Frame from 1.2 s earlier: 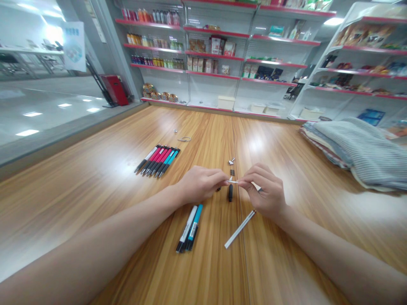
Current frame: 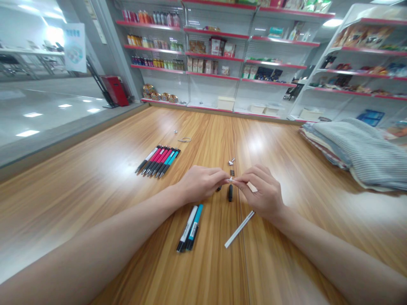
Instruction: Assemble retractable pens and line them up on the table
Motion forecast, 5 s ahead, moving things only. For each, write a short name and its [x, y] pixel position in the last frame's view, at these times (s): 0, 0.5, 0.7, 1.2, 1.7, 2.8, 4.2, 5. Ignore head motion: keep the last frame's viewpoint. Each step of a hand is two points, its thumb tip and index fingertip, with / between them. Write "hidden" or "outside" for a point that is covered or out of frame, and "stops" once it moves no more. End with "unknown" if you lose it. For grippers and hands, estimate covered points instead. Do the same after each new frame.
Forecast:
turquoise pen barrel with refill: [228, 180] [223, 170] [222, 169] [221, 172] [221, 172] [221, 172] [219, 177] [220, 177]
black pen grip section: [230, 193] [230, 193] [230, 193] [230, 193] [230, 193] [241, 172] [230, 178] [229, 178]
left hand: [225, 183]/[227, 180] [221, 174]/[218, 175] [218, 172]/[215, 174] [218, 174]/[214, 177] [218, 174]/[213, 178] [218, 174]/[213, 178] [222, 182]/[224, 179] [219, 182]/[221, 181]
right hand: [237, 183]/[237, 184] [241, 176]/[237, 175] [240, 180]/[234, 177] [237, 182]/[231, 179] [236, 182]/[234, 183] [245, 176]/[242, 173] [237, 184]/[231, 178] [236, 183]/[233, 180]

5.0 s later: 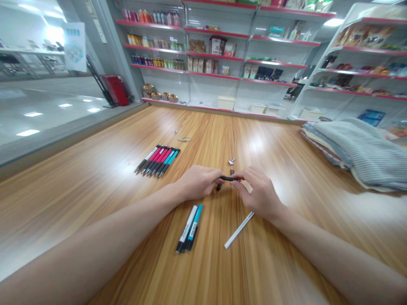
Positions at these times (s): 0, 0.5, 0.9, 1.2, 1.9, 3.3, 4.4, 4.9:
left hand: [219, 181]/[222, 180] [220, 181]/[222, 180] [223, 182]/[224, 176] [225, 184]/[225, 176] stops
right hand: [236, 182]/[234, 180] [236, 181]/[234, 182] [236, 183]/[234, 180] [236, 182]/[237, 186] [236, 183]/[237, 187] [235, 184]/[234, 185] [235, 182]/[236, 187] [236, 180]/[243, 191]

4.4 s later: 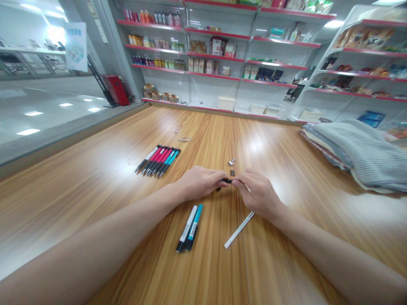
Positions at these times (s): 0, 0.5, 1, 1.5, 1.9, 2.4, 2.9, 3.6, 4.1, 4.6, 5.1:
turquoise pen barrel with refill: [223, 180] [225, 180] [218, 172] [218, 171] [214, 167] [213, 167] [212, 169] [213, 171] stops
black pen grip section: [228, 180] [229, 181] [226, 173] [225, 172] [221, 166] [220, 167] [221, 169] [221, 169] [222, 171] stops
silver pen tip cone: [234, 159] [234, 159] [234, 159] [234, 159] [234, 159] [235, 162] hidden hidden [241, 167] [236, 172] [235, 172]
left hand: [226, 185]/[225, 181] [227, 186]/[225, 182] [221, 178]/[221, 174] [221, 176]/[220, 174] [219, 171]/[216, 171] [219, 170]/[216, 172] [219, 173]/[215, 175] [219, 174]/[217, 175] [220, 175]/[217, 175] stops
right hand: [235, 183]/[236, 187] [236, 181]/[243, 191] [240, 180]/[236, 179] [235, 183]/[234, 184] [250, 164]/[247, 162] [239, 162]/[237, 162] [245, 168]/[245, 170] [252, 159]/[247, 162] [242, 169]/[240, 169] [238, 174]/[235, 173] [235, 175]/[232, 172]

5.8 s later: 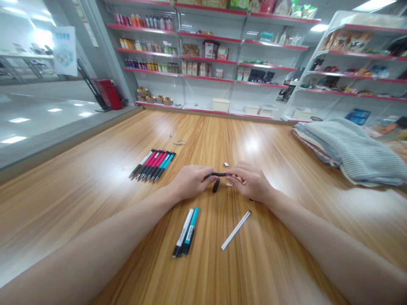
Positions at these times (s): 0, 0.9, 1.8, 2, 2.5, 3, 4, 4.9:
turquoise pen barrel with refill: [211, 175] [213, 172] [212, 158] [211, 158] [212, 159] [208, 159] [211, 160] [214, 170]
black pen grip section: [221, 175] [221, 173] [227, 163] [226, 163] [226, 164] [221, 164] [226, 163] [222, 171]
left hand: [217, 179]/[216, 177] [216, 175]/[221, 172] [200, 152]/[199, 154] [199, 152]/[197, 155] [200, 154]/[197, 156] [199, 153]/[192, 156] [199, 152]/[198, 159] [216, 175]/[221, 171]
right hand: [230, 178]/[225, 175] [229, 178]/[225, 175] [236, 169]/[232, 167] [235, 169]/[231, 167] [234, 170]/[231, 166] [231, 173]/[228, 168] [234, 169]/[233, 169] [229, 176]/[222, 170]

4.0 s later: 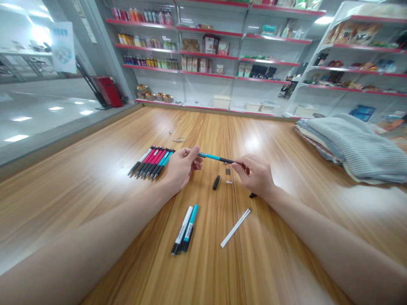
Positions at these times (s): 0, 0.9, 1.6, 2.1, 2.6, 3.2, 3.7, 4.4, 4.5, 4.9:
turquoise pen barrel with refill: [211, 157] [214, 167] [215, 172] [215, 171] [215, 172] [216, 173] [217, 171] [215, 165] stops
black pen grip section: [226, 160] [222, 168] [223, 171] [221, 171] [225, 172] [227, 173] [229, 171] [238, 162] [238, 165] [238, 167]
left hand: [199, 148]/[197, 155] [216, 172]/[221, 168] [215, 171]/[218, 172] [216, 175]/[219, 174] [216, 176]/[219, 175] [218, 178]/[219, 175] [217, 177]/[219, 174] [210, 168]/[208, 170] stops
right hand: [235, 165]/[234, 166] [230, 173]/[223, 167] [227, 175]/[224, 172] [226, 174]/[224, 170] [225, 177]/[223, 169] [225, 176]/[223, 172] [228, 175]/[225, 171] [234, 168]/[232, 166] [233, 172]/[230, 167] [231, 173]/[229, 170]

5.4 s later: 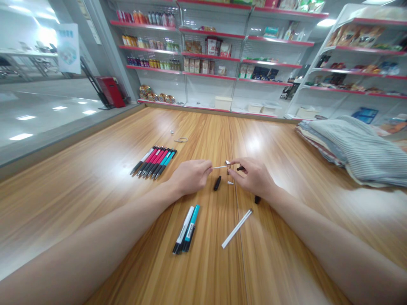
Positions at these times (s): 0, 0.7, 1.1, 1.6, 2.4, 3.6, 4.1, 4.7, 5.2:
black pen grip section: [242, 169] [244, 165] [245, 165] [245, 165] [246, 167] [236, 163] [234, 166] [227, 169] [226, 172]
left hand: [211, 170]/[210, 173] [212, 170]/[211, 173] [212, 170]/[210, 173] [211, 170]/[210, 173] [213, 170]/[211, 172] [213, 171]/[212, 173] [214, 172]/[212, 173] [217, 174]/[218, 171] [218, 177]/[220, 173]
right hand: [232, 171]/[230, 164] [233, 167]/[234, 162] [233, 165]/[235, 161] [233, 166]/[235, 161] [231, 167]/[236, 161] [237, 166]/[232, 168] [233, 170]/[228, 167] [233, 173]/[222, 164] [231, 177]/[224, 166]

